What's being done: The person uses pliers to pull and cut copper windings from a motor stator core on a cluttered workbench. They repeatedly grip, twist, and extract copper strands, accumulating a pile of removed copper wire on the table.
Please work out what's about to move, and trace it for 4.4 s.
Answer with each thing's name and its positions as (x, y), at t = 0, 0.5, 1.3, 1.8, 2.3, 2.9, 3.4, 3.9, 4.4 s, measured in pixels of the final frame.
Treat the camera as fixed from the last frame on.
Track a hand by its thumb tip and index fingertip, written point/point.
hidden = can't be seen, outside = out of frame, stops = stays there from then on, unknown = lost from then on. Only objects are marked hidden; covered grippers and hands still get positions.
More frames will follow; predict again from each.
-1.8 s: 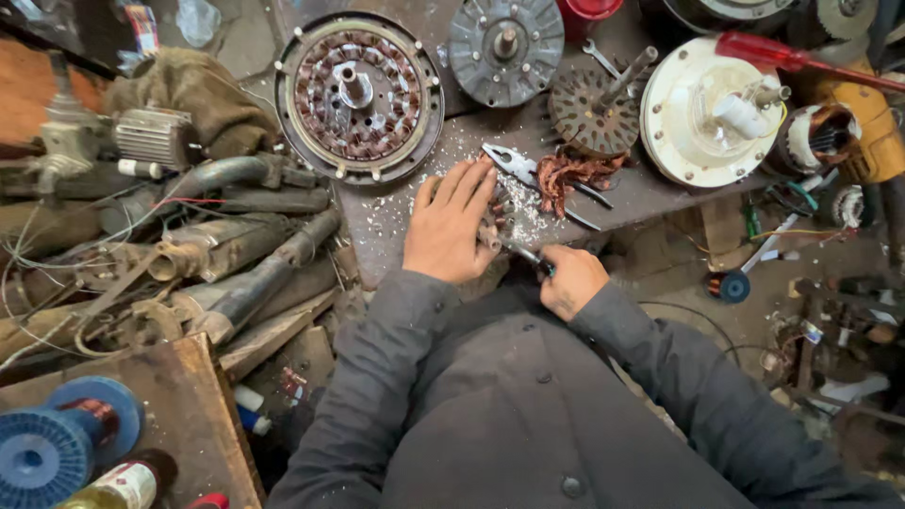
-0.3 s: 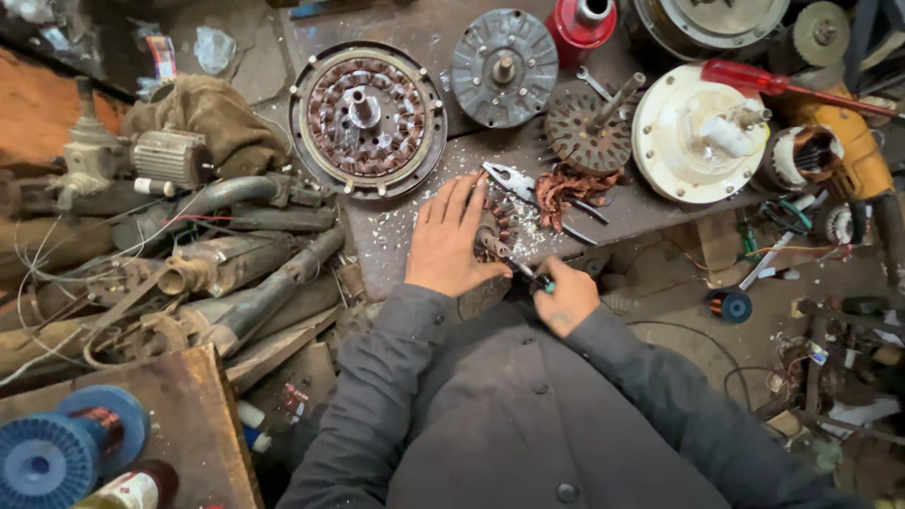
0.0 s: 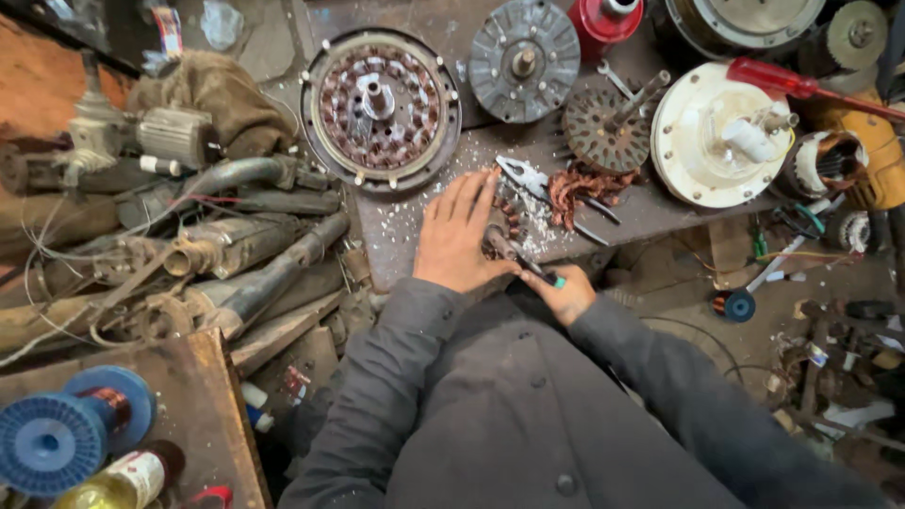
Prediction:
green-handled cutting pliers: (534, 270) (612, 298) (611, 244) (669, 241) (742, 207) (701, 210) (738, 216) (662, 200) (742, 219)
small stator core with copper windings and shaft: (491, 229) (509, 254) (519, 253) (519, 253) (484, 231) (488, 230) (486, 230) (489, 222) (485, 223)
left hand: (514, 275)/(490, 179) (528, 291)/(494, 195) (563, 271)/(561, 247) (570, 262)/(566, 229) (475, 214)/(429, 181) (469, 209)/(451, 189) (473, 208)/(458, 190) (476, 214)/(460, 187) (488, 219)/(458, 182)
right hand: (525, 280)/(527, 282) (595, 304)/(588, 285) (623, 246)/(600, 261) (695, 251)/(657, 263) (765, 248)/(719, 244) (724, 228)/(689, 241) (755, 233)/(718, 231) (652, 213)/(633, 222) (770, 254)/(720, 237)

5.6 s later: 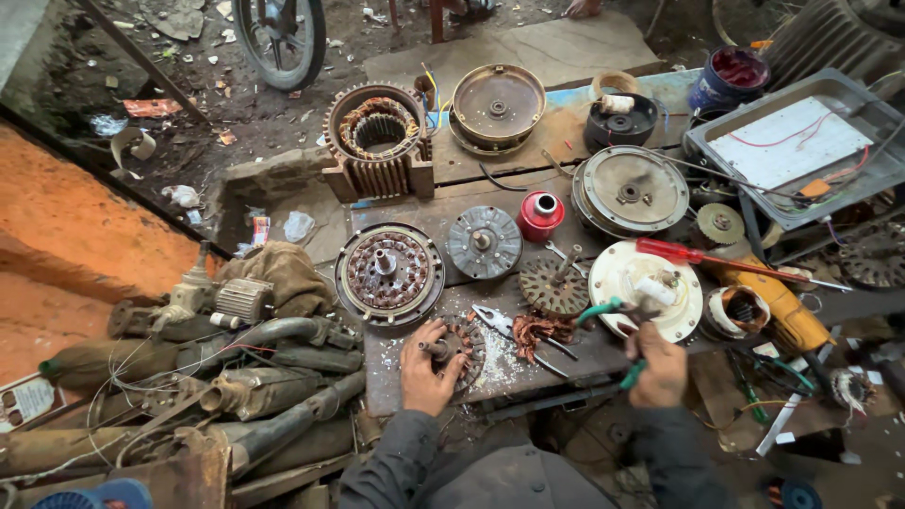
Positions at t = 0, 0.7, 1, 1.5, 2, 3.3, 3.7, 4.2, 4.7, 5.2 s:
green-handled cutting pliers: (628, 325) (604, 418) (536, 390) (526, 378) (529, 398) (535, 400) (525, 392) (530, 402) (536, 414) (525, 390)
small stator core with copper windings and shaft: (451, 351) (453, 348) (459, 349) (458, 356) (461, 359) (470, 355) (463, 351) (466, 348) (472, 363) (473, 353)
left hand: (459, 356)/(438, 329) (478, 368)/(446, 323) (488, 385)/(453, 322) (485, 386)/(473, 336) (484, 389)/(477, 338) (461, 327)/(457, 310) stops
right hand: (649, 325)/(625, 322) (589, 428)/(597, 413) (552, 420)/(535, 385) (533, 415)/(531, 388) (528, 411)/(549, 385) (548, 425)/(542, 403) (533, 400)/(536, 384) (510, 406)/(522, 409) (548, 433)/(542, 415) (539, 418)/(539, 410)

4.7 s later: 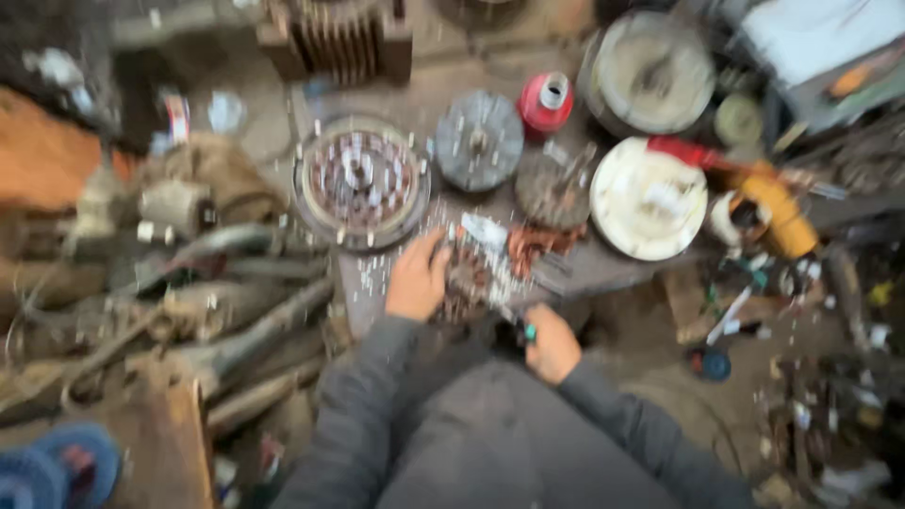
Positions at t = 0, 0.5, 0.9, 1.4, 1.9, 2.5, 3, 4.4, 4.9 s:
green-handled cutting pliers: (518, 322) (508, 301) (503, 302) (501, 304) (497, 317) (513, 309) (511, 322) (550, 314) (529, 311)
small stator core with copper windings and shaft: (461, 283) (458, 270) (455, 276) (455, 280) (451, 275) (453, 272) (455, 281) (447, 271) (453, 268)
left hand: (445, 251)/(440, 231) (443, 241)/(439, 223) (439, 245)/(435, 227) (441, 245)/(439, 227) (437, 244)/(435, 226) (442, 240)/(439, 222) (445, 248)/(439, 229) (430, 240)/(403, 211) (439, 238)/(429, 222)
right hand: (529, 339)/(524, 323) (522, 328)/(522, 319) (518, 326)/(513, 312) (512, 317)/(511, 312) (507, 325)/(499, 324) (522, 322)/(510, 319) (518, 335)/(514, 337) (543, 340)/(528, 313) (531, 338)/(513, 313)

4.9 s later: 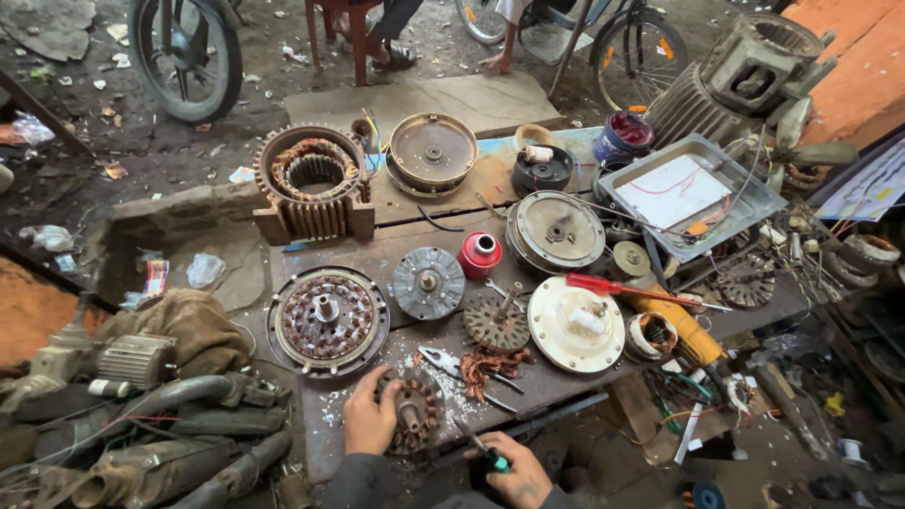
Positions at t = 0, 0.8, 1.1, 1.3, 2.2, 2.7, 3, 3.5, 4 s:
green-handled cutting pliers: (486, 451) (461, 462) (482, 453) (477, 451) (467, 471) (463, 467) (480, 467) (479, 448) (470, 453)
left hand: (395, 381)/(386, 366) (376, 382)/(382, 371) (377, 388)/(382, 379) (378, 382)/(386, 374) (388, 376)/(395, 374) (389, 381)/(393, 379) (384, 376)/(389, 373) stops
right hand: (492, 482)/(471, 455) (453, 479)/(455, 439) (481, 489)/(475, 451) (483, 485)/(476, 444) (456, 474)/(478, 470) (453, 471)/(466, 469) (477, 480)/(490, 461) (496, 480)/(487, 452) (487, 484)/(480, 468)

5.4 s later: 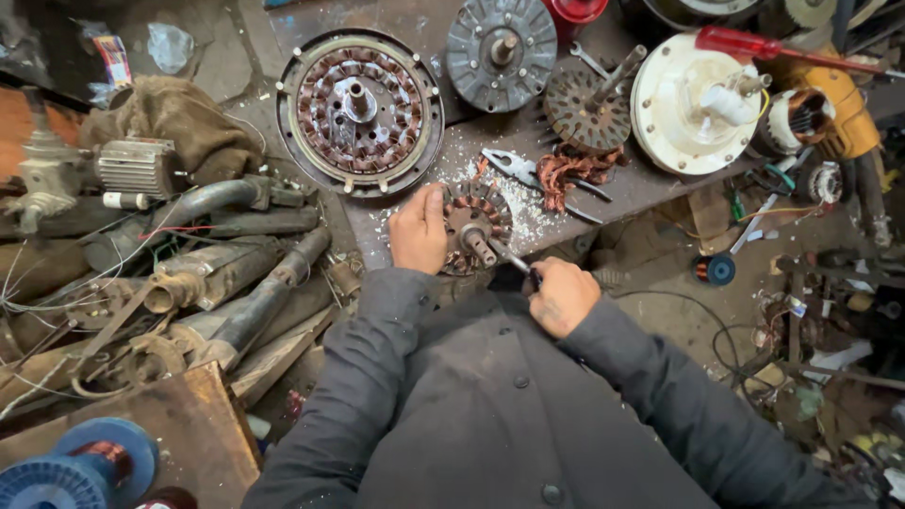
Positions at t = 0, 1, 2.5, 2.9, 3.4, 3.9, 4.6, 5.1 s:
green-handled cutting pliers: (523, 267) (543, 252) (675, 235) (750, 216) (811, 222) (746, 233) (572, 266) (538, 264)
small stator core with copper windings and shaft: (470, 226) (467, 227) (516, 248) (516, 248) (516, 248) (488, 242) (464, 239) (469, 236)
left hand: (435, 194)/(440, 189) (435, 190)/(439, 186) (552, 250)/(556, 300) (607, 256)/(595, 222) (365, 263)/(362, 249) (491, 252)/(435, 192) (482, 278)/(460, 181) (487, 278)/(482, 188)
right hand: (541, 298)/(536, 288) (552, 279)/(547, 259) (739, 246)/(684, 254) (807, 260)/(765, 259) (798, 269)/(764, 256) (776, 264)/(731, 270) (566, 294)/(560, 267) (544, 293)/(540, 265)

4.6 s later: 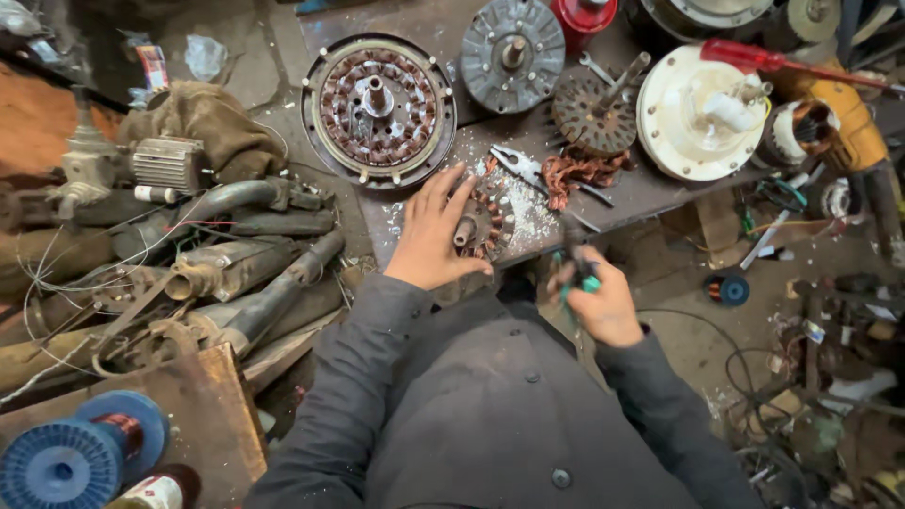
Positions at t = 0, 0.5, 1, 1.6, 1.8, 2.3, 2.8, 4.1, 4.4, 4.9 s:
green-handled cutting pliers: (577, 264) (545, 264) (536, 273) (534, 262) (533, 265) (531, 267) (522, 266) (525, 269) stops
small stator core with copper windings and shaft: (471, 223) (476, 223) (483, 208) (483, 228) (471, 236) (470, 233) (460, 200) (471, 232) (471, 230) (475, 221)
left hand: (489, 272)/(470, 177) (494, 273)/(491, 184) (508, 253)/(495, 186) (493, 250)/(482, 185) (470, 217)/(465, 173) (475, 198)/(466, 176) (473, 191)/(464, 168) stops
right hand: (571, 292)/(566, 265) (550, 293)/(547, 266) (520, 277)/(548, 274) (535, 277)/(551, 262) (547, 284)/(551, 262) (541, 279)/(546, 266) (509, 273)/(528, 270) (542, 290)/(543, 273) (538, 289)/(543, 272) (534, 281)/(550, 247)

